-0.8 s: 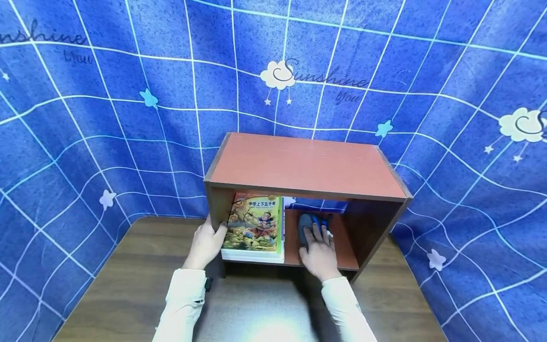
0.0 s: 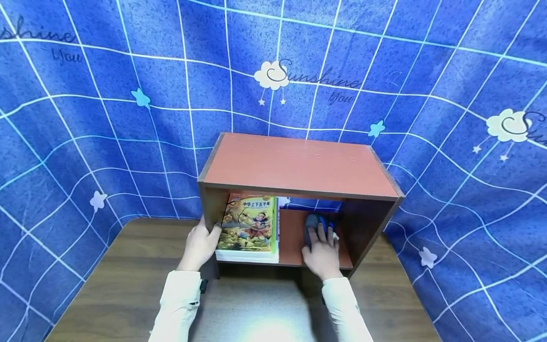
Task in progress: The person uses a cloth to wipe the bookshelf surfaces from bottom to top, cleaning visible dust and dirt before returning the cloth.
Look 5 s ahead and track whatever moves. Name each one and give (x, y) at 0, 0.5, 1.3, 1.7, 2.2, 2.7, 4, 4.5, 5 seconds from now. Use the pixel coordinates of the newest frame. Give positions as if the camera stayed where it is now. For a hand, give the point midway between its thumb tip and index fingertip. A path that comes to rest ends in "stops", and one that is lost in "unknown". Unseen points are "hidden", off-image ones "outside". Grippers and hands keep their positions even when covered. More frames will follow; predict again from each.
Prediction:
gray and blue cleaning cloth: (318, 229) (302, 235) (329, 241) (320, 244) (268, 219) (223, 220) (210, 203) (214, 209) (222, 221)
left hand: (210, 218) (210, 218) (210, 219) (210, 220) (211, 215) (203, 220) (206, 226) stops
right hand: (301, 236) (288, 247) (316, 257) (310, 254) (264, 226) (216, 229) (205, 195) (209, 207) (211, 226)

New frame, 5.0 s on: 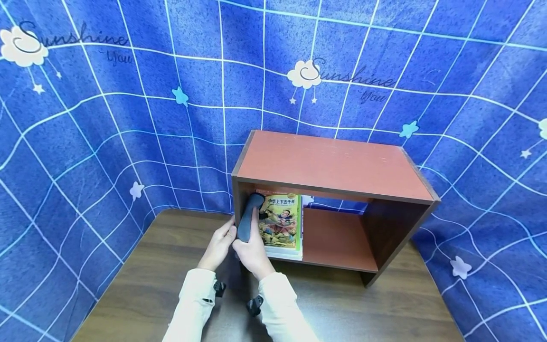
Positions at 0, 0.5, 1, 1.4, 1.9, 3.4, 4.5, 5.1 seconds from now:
gray and blue cleaning cloth: (250, 215) (248, 211) (241, 196) (242, 199) (249, 215) (251, 200) (264, 192) (292, 193)
right hand: (239, 219) (239, 214) (238, 192) (239, 196) (239, 218) (245, 199) (260, 197) (287, 200)

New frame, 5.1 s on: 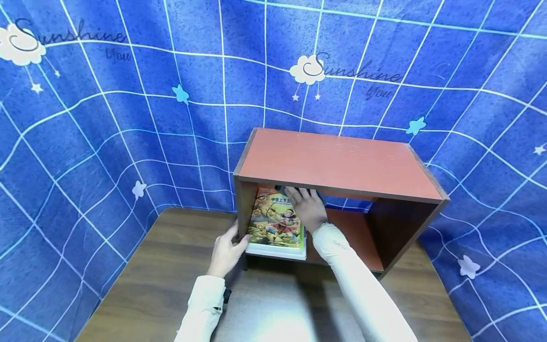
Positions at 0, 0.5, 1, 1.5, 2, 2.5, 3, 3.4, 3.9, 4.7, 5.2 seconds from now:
gray and blue cleaning cloth: (295, 192) (324, 196) (362, 201) hidden hidden hidden (262, 197) (261, 199) (261, 197) (285, 199) (349, 205)
right hand: (290, 199) (318, 201) (348, 204) (360, 197) (347, 198) (299, 201) (257, 194) (256, 193) (259, 189) (286, 189) (351, 199)

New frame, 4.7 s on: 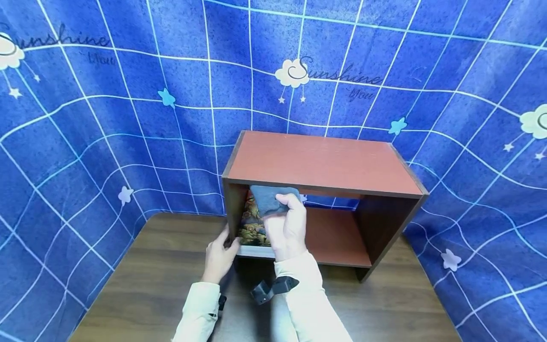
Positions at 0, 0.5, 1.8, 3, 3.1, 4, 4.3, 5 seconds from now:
gray and blue cleaning cloth: (273, 199) (335, 204) (328, 201) (282, 198) (292, 199) (385, 206) (384, 208) (311, 234)
right hand: (273, 190) (337, 198) (329, 190) (283, 193) (293, 194) (387, 189) (378, 195) (301, 249)

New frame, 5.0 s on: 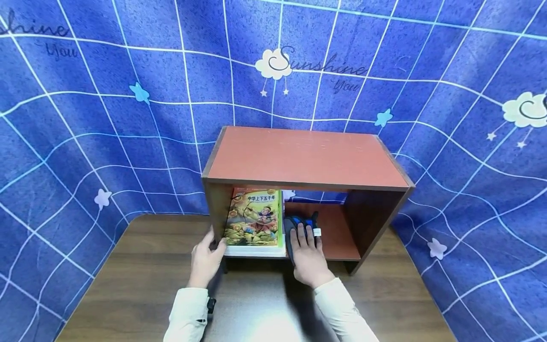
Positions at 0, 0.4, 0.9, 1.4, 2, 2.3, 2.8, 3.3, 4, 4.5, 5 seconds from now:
gray and blue cleaning cloth: (300, 231) (298, 226) (301, 227) (337, 230) (323, 231) (299, 228) (299, 229) (337, 232) (314, 230) (301, 230) (338, 234)
right hand: (289, 247) (285, 241) (290, 242) (326, 243) (311, 245) (286, 245) (286, 247) (324, 246) (299, 247) (289, 248) (328, 249)

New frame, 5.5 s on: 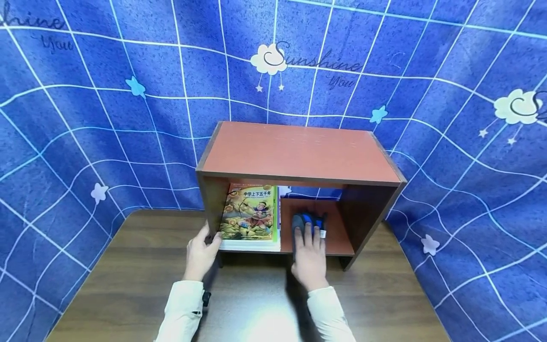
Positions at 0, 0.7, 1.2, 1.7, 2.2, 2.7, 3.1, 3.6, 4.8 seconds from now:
gray and blue cleaning cloth: (308, 228) (296, 239) (296, 239) (296, 239) (295, 233) (296, 232) (307, 232) (347, 231) (380, 200)
left hand: (212, 227) (212, 226) (212, 226) (213, 244) (304, 250) (298, 246) (308, 244) (343, 240) (373, 194)
right hand: (291, 244) (327, 230) (372, 218) (369, 221) (368, 220) (376, 209) (380, 203) stops

